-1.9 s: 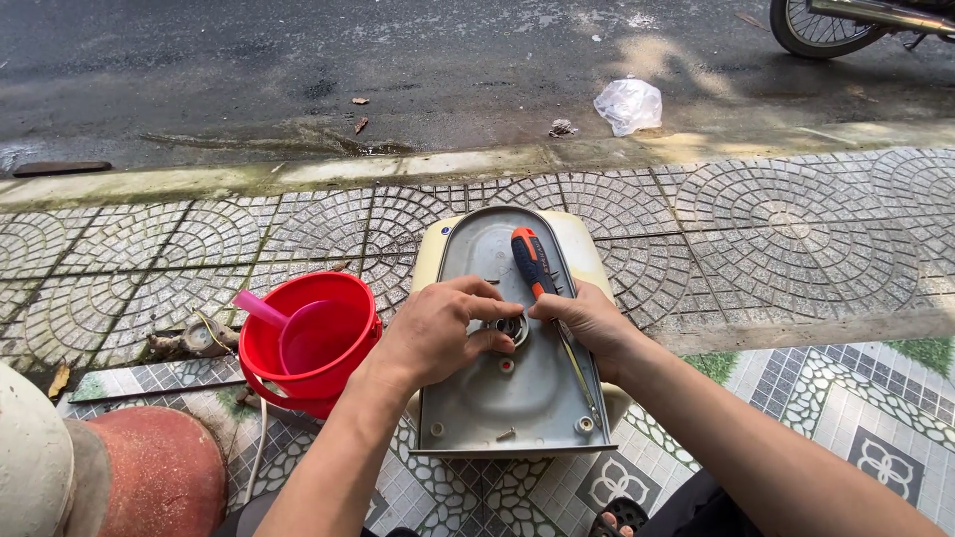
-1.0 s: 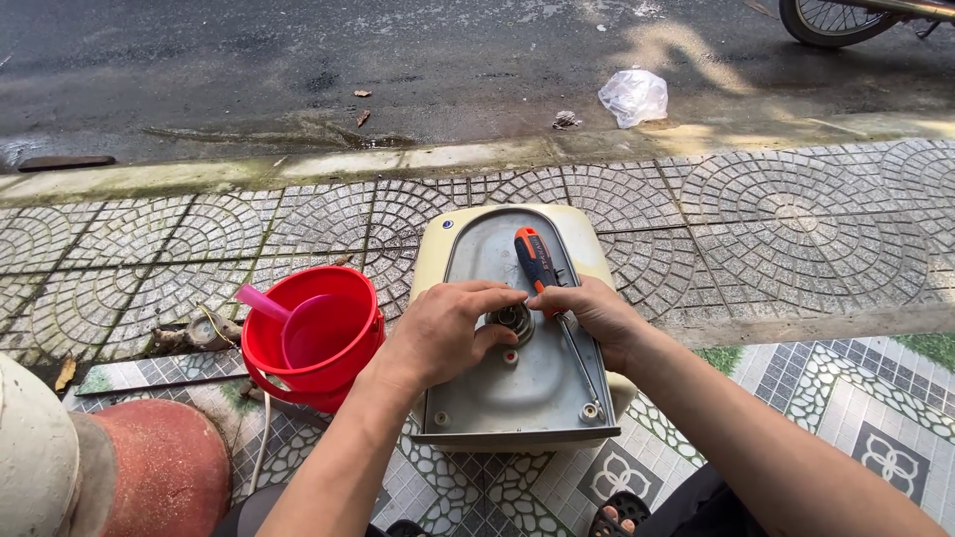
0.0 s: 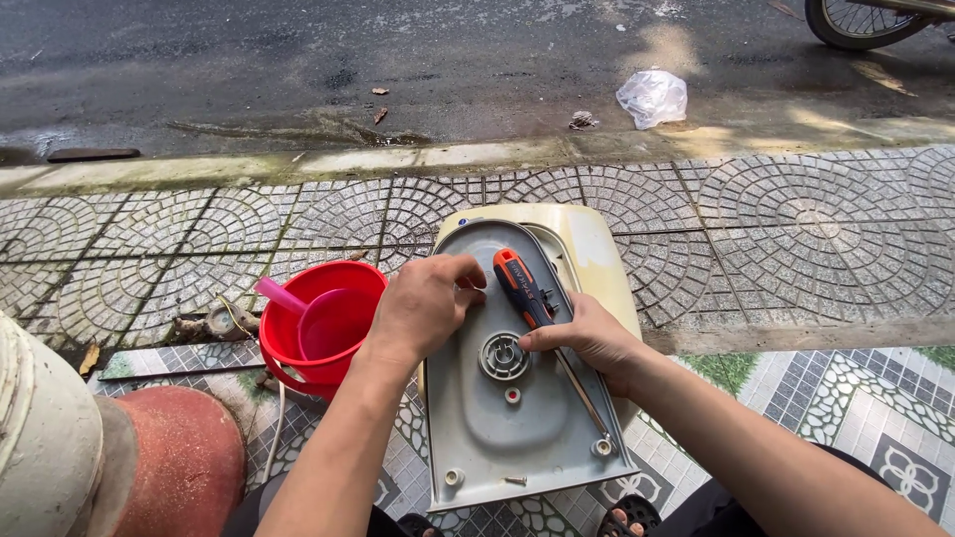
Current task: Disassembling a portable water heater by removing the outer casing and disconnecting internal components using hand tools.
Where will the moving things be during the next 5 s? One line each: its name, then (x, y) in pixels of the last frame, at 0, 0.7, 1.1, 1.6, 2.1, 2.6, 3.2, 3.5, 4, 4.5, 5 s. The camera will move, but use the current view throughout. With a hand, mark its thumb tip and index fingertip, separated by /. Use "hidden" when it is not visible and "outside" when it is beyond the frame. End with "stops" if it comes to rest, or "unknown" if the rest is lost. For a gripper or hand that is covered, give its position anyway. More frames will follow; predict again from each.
gray plastic heater cover: (515, 370) (511, 362) (502, 365) (486, 409) (491, 402) (595, 289) (595, 297) (589, 297) (589, 298) (590, 295) (580, 287)
orange and navy screwdriver: (537, 313) (542, 315) (536, 322) (523, 387) (519, 365) (640, 265) (630, 276) (621, 277) (620, 278) (619, 277) (604, 254)
round gray dial knob: (504, 357) (504, 351) (499, 356) (478, 402) (483, 387) (594, 280) (592, 292) (584, 290) stops
small black cable clamp: (549, 303) (555, 304) (549, 311) (514, 299) (479, 286) (444, 274) (458, 301) (482, 313) (499, 315) (500, 315) (522, 329)
small steel wrench: hidden hidden hidden (403, 371) (391, 363) (377, 353) hidden hidden hidden hidden (453, 402)
left hand: (477, 294)/(480, 287) (452, 304)/(462, 291) (475, 290)/(476, 283) (511, 343)/(516, 329) (523, 296)/(520, 285) (437, 259)/(423, 250) (459, 293)/(446, 280) (479, 321)/(479, 309) (495, 325)/(496, 312) (498, 320)/(495, 306) (521, 323)/(514, 308)
right hand: (514, 345)/(521, 319) (513, 342)/(522, 315) (506, 344)/(519, 323) (490, 394)/(498, 354) (500, 379)/(505, 347) (624, 280)/(628, 267) (601, 286)/(631, 261) (598, 289)/(629, 249) (596, 271)/(633, 244) (602, 258)/(637, 237) (532, 341)/(517, 324)

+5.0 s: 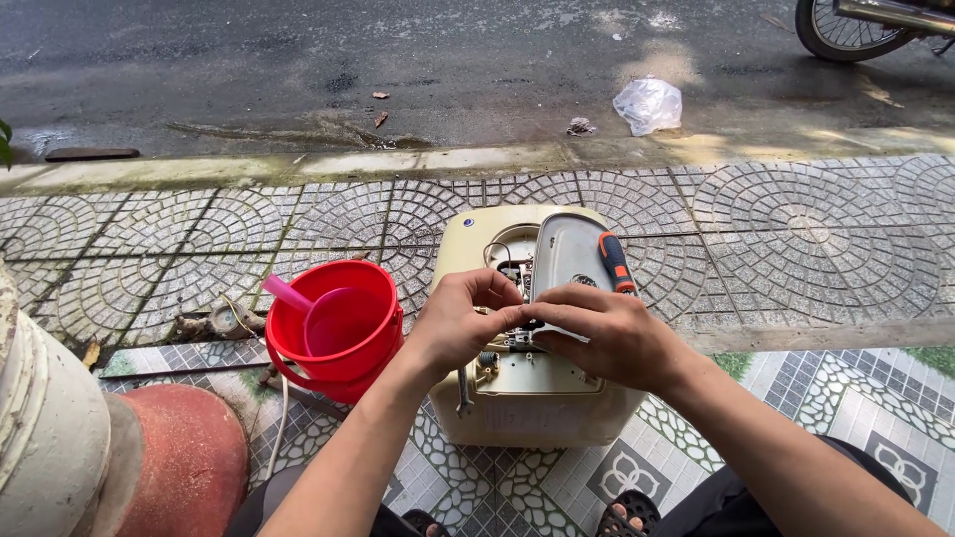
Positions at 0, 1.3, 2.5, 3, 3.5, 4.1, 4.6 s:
small black cable clamp: (531, 321) (586, 260) (631, 204) (630, 200) (638, 201) (600, 219) (526, 275)
small steel wrench: (464, 391) (417, 393) (423, 414) (419, 390) (422, 366) (426, 362) hidden
left hand: (530, 315)/(523, 302) (518, 367)/(522, 371) (507, 393)/(519, 352) (506, 373)/(505, 373) (500, 368)/(499, 368) (504, 370)/(504, 363) (491, 288)/(490, 289)
right hand: (541, 332)/(527, 315) (595, 260)/(588, 251) (644, 198)/(643, 190) (642, 194)/(641, 187) (651, 193)/(648, 183) (611, 214)/(607, 205) (533, 285)/(528, 271)

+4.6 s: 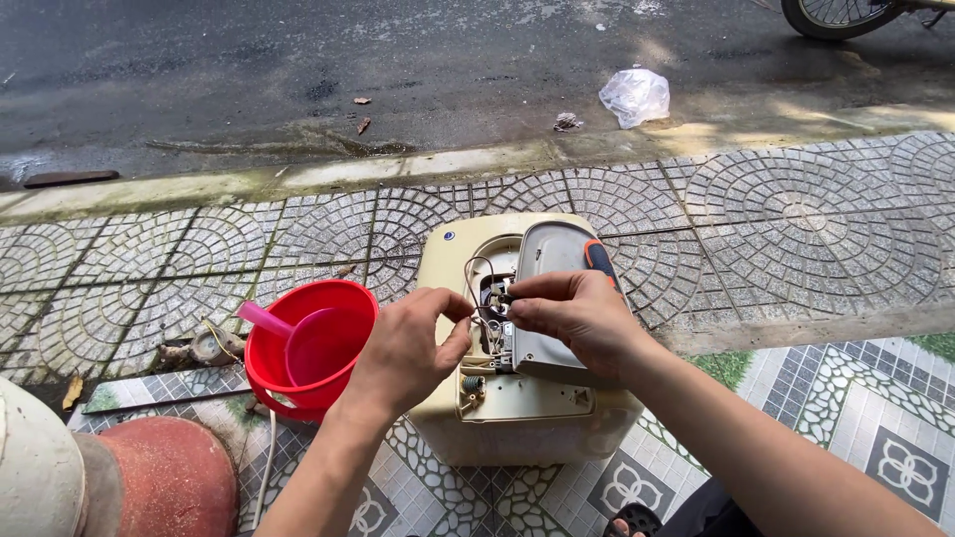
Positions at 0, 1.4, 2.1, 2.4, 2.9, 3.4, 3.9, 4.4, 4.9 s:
small black cable clamp: (507, 298) (489, 307) (478, 308) (478, 312) (484, 361) (491, 382) hidden hidden hidden
small steel wrench: hidden (430, 408) (417, 410) (411, 412) (386, 419) hidden hidden hidden hidden
left hand: (468, 317)/(469, 317) (493, 307)/(491, 290) (479, 306)/(481, 288) (475, 313)/(478, 299) (482, 351)/(484, 351) (498, 371)/(497, 369) (496, 374)/(496, 378) (485, 367)/(480, 363) (476, 367)/(478, 363)
right hand: (514, 310)/(510, 293) (494, 315)/(494, 297) (467, 330)/(469, 293) (473, 335)/(474, 296) (475, 406)/(493, 358) (497, 409)/(493, 396) (489, 397)/(486, 386) (483, 394)/(480, 381) (491, 396)/(484, 393)

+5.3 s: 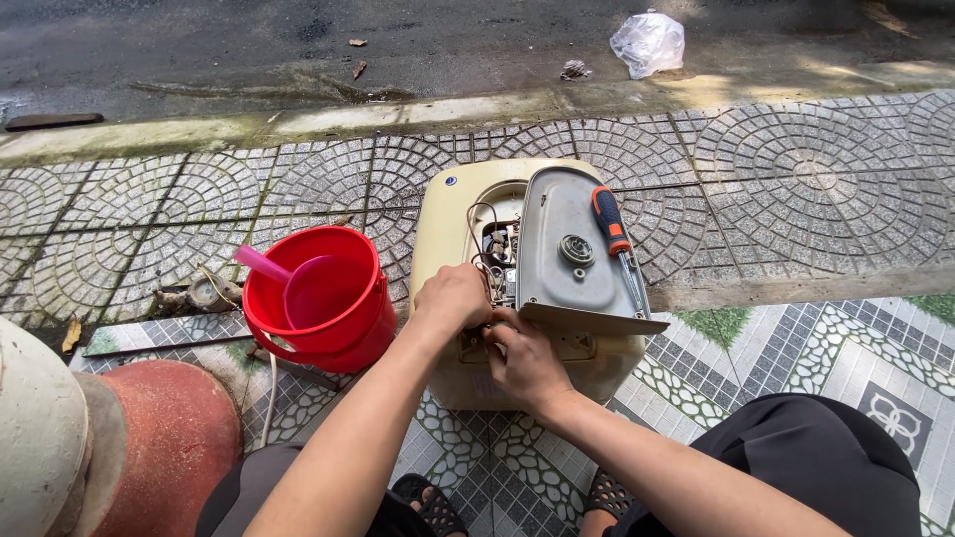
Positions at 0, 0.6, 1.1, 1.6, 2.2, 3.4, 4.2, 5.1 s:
gray plastic heater cover: (582, 254) (582, 254) (582, 254) (582, 254) (582, 254) (582, 254) (582, 254) (543, 259)
orange and navy screwdriver: (616, 239) (616, 239) (616, 239) (616, 239) (616, 239) (616, 239) (616, 239) (585, 234)
left hand: (480, 301)/(480, 303) (480, 277)/(481, 278) (473, 264)/(470, 264) (474, 277)/(474, 279) (489, 313)/(501, 320) (480, 296)/(473, 287) (400, 273)/(410, 283) (585, 271)/(593, 263)
right hand: (489, 342)/(486, 343) (486, 357)/(479, 330) (489, 364)/(486, 323) (486, 337)/(482, 318) (484, 346)/(485, 338) (487, 372)/(483, 336) (494, 422)/(497, 406) (596, 255)/(603, 222)

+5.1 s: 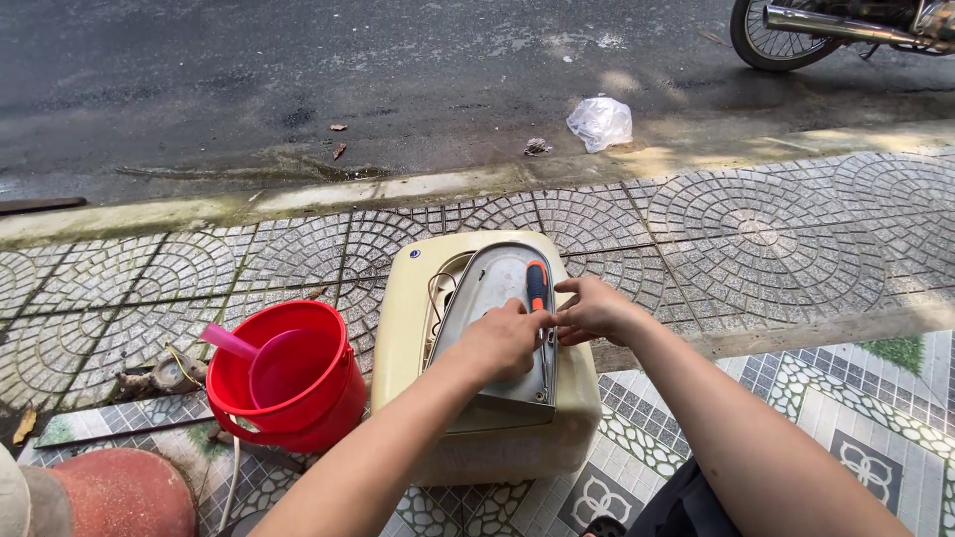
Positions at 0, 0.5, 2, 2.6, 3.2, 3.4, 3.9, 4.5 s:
gray plastic heater cover: (500, 328) (479, 331) (472, 336) (493, 331) (492, 330) (488, 320) (481, 271) (479, 275)
orange and navy screwdriver: (539, 303) (513, 295) (456, 297) (464, 290) (459, 282) (451, 270) (480, 349) (467, 351)
round gray dial knob: (475, 334) (475, 334) (458, 329) (481, 317) (476, 318) (473, 311) (465, 273) (464, 323)
left hand: (538, 339)/(547, 329) (528, 322)/(527, 314) (444, 306)/(461, 281) (450, 308)/(457, 288) (449, 296)/(445, 293) (452, 287)/(447, 289) (478, 366)/(479, 361) (446, 355)/(452, 350)
right hand: (551, 322)/(558, 289) (541, 319)/(528, 301) (521, 345)/(508, 343) (544, 323)/(531, 316) (534, 344)/(542, 313) (538, 331)/(539, 316) (533, 301)/(533, 281) (532, 305)/(529, 284)

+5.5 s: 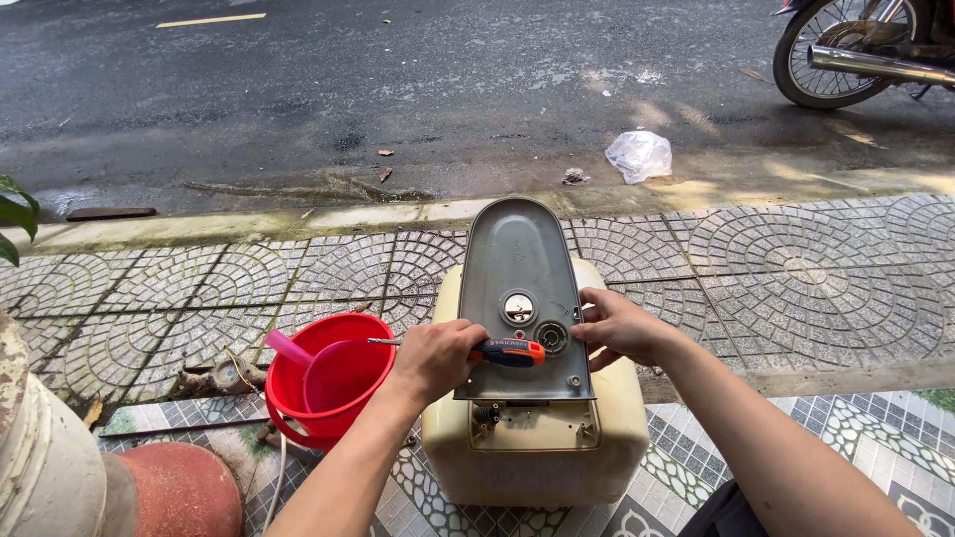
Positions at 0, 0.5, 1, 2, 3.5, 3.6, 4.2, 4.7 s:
gray plastic heater cover: (521, 304) (519, 307) (521, 320) (529, 337) (552, 335) (572, 327) (477, 275) (488, 356)
orange and navy screwdriver: (480, 349) (467, 338) (476, 351) (486, 339) (465, 314) (455, 304) (403, 290) (423, 343)
round gray dial knob: (551, 337) (560, 360) (564, 366) (564, 376) hidden hidden hidden hidden
left hand: (475, 360)/(474, 347) (470, 352)/(466, 335) (468, 356)/(469, 348) (494, 355)/(492, 347) (497, 312)/(492, 322) (492, 301)/(486, 308) (438, 280)/(440, 272) (451, 350)/(449, 346)
right hand: (569, 333)/(563, 316) (568, 335)/(561, 318) (570, 341)/(563, 326) (573, 397)/(553, 369) (601, 298)/(608, 324) (614, 286)/(622, 313) (484, 302)/(509, 300) (485, 345)/(534, 319)

